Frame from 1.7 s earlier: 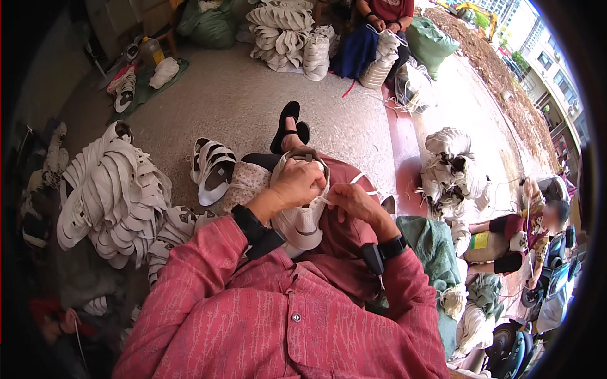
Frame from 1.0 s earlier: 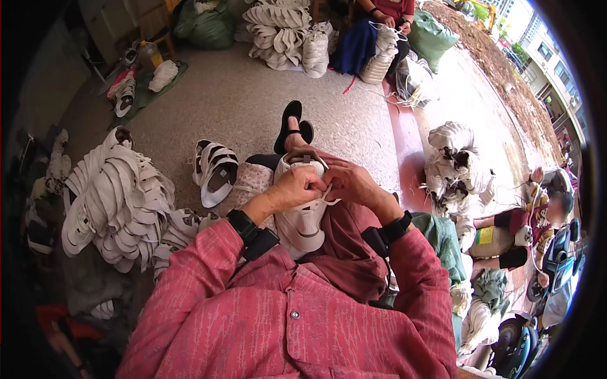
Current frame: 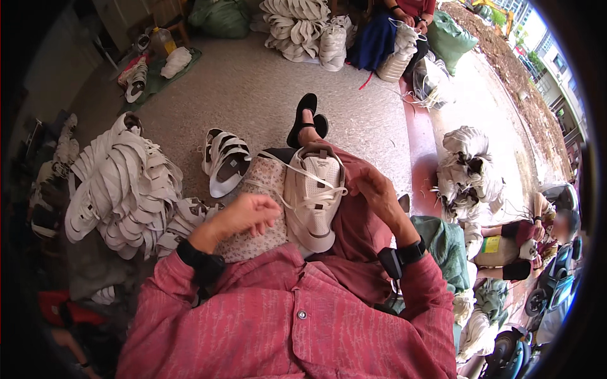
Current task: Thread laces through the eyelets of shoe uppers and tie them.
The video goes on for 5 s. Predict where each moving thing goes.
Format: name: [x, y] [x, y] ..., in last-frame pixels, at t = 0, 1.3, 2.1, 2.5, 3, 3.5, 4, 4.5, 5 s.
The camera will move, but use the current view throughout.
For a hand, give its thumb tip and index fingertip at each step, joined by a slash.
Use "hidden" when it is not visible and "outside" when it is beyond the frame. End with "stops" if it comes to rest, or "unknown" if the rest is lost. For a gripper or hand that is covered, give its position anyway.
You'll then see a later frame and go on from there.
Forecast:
flat white shoelace: [319, 189] [316, 193] [286, 190] [297, 193] [306, 196] [305, 199] [308, 199] [326, 199] [334, 183]
left hand: [275, 212]/[277, 212] [163, 128]/[169, 103] [91, 143]/[98, 124] [261, 177]/[263, 179] [300, 188]/[294, 187] [295, 192]/[309, 171] [305, 195]/[302, 179] [308, 198]/[305, 192] [323, 178]/[323, 183]
right hand: [357, 181]/[352, 178] [457, 189]/[454, 178] [324, 200]/[327, 194] [312, 202]/[315, 195] [309, 200]/[313, 190] [317, 189]/[312, 183] [313, 184]/[313, 182] [366, 138]/[359, 136] [473, 166]/[473, 164]

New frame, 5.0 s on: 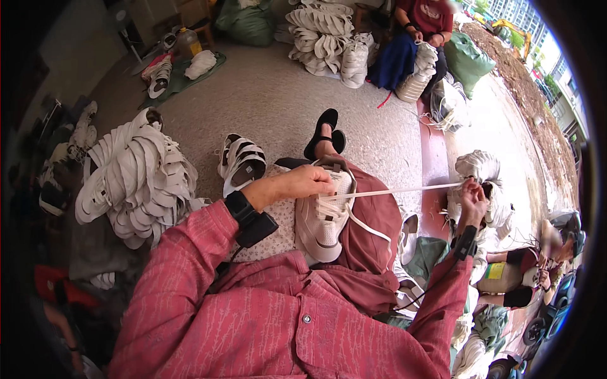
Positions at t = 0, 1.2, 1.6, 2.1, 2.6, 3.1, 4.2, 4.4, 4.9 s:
flat white shoelace: [343, 197] [323, 205] [330, 200] [328, 212] [334, 206] [354, 211] [328, 210] stops
left hand: [333, 190]/[332, 195] [150, 117]/[155, 140] [113, 140]/[118, 130] [89, 130]/[101, 108] [254, 164]/[262, 158] [332, 203]/[333, 199] [323, 185]/[320, 184] [322, 186]/[319, 186] [326, 190]/[323, 188]
right hand: [479, 188]/[480, 186] [487, 229]/[483, 218] [471, 244]/[470, 237] [471, 249]/[472, 245] [469, 258]/[471, 255] [464, 247]/[464, 244] [344, 197]/[345, 194] [345, 197]/[346, 194] [341, 196]/[341, 196]

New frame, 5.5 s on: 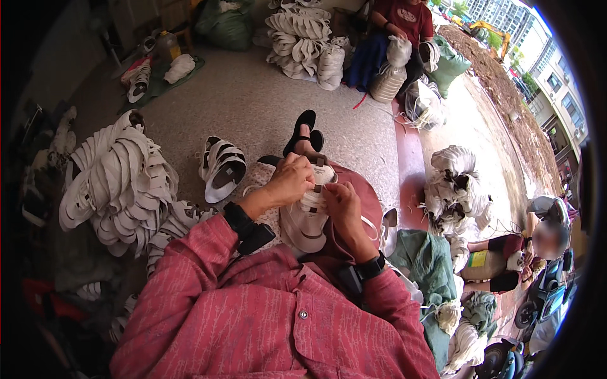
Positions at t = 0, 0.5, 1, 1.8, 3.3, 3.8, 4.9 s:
flat white shoelace: [314, 203] [311, 202] [310, 203] [325, 193] [321, 200] [321, 202] [312, 200]
left hand: [309, 184]/[308, 182] [308, 190]/[306, 187] [309, 189]/[308, 186] [320, 164]/[316, 174] [310, 188]/[309, 185] [307, 194]/[307, 184] [306, 186]/[301, 188]
right hand: [325, 193]/[326, 188] [324, 192]/[326, 190] [322, 195]/[322, 191] [424, 188]/[420, 183] [325, 191]/[329, 190] [345, 208]/[344, 204] [328, 192]/[330, 185]

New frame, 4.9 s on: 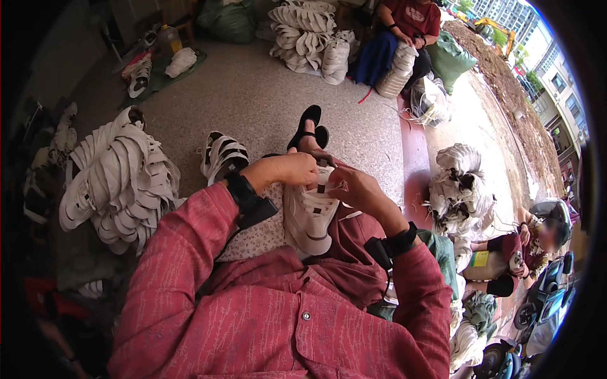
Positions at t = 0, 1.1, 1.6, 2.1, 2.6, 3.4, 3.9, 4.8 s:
left hand: [311, 185]/[307, 187] [315, 183]/[313, 174] [316, 187]/[328, 156] [312, 188]/[325, 161] [309, 191]/[324, 163] [317, 187]/[318, 167] [270, 168]/[265, 165] [306, 193]/[308, 179]
right hand: [334, 192]/[337, 184] [341, 202]/[338, 197] [332, 202]/[330, 191] [328, 195]/[330, 193] [331, 198]/[330, 195] [325, 192]/[327, 188] [346, 203]/[350, 195] [347, 199]/[350, 190]

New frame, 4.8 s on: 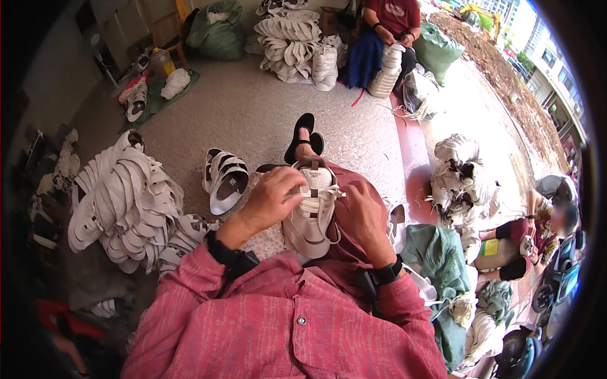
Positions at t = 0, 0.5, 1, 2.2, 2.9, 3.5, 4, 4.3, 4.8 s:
flat white shoelace: [318, 197] [320, 196] [324, 193] [313, 193] [328, 195] [325, 199] [322, 199] [329, 202] [327, 203]
left hand: [301, 198]/[301, 184] [309, 196]/[305, 190] [310, 197]/[300, 191] [245, 187]/[236, 200] [314, 189]/[316, 180] [324, 193]/[324, 190] [327, 194]/[327, 190] [325, 198]/[324, 195] [326, 192]/[326, 190]
right hand: [343, 200]/[345, 191] [443, 179]/[436, 178] [342, 177]/[339, 191] [377, 192]/[373, 186] [438, 232]/[434, 228] [367, 189]/[365, 185] [337, 199]/[340, 199] [337, 198]/[338, 197] [339, 194]/[336, 175]

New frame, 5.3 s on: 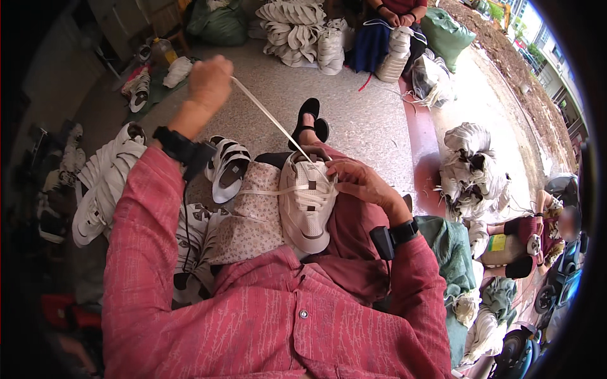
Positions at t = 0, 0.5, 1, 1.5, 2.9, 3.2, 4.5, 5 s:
flat white shoelace: [308, 180] [311, 192] [317, 191] [317, 189] [326, 189] [315, 188] [281, 182] [298, 187]
left hand: [227, 74]/[224, 74] [277, 190]/[276, 184] [326, 168]/[326, 165] [316, 167]/[315, 162] [331, 179]/[328, 175] [307, 154]/[298, 158] [156, 165]/[166, 157] [230, 164]/[242, 172]
right hand: [338, 188]/[329, 175] [345, 191]/[341, 185] [339, 194]/[339, 188] [350, 194]/[353, 179] [349, 188]/[356, 190] [361, 190]/[369, 191] [325, 183]/[325, 174] [337, 164]/[334, 161]

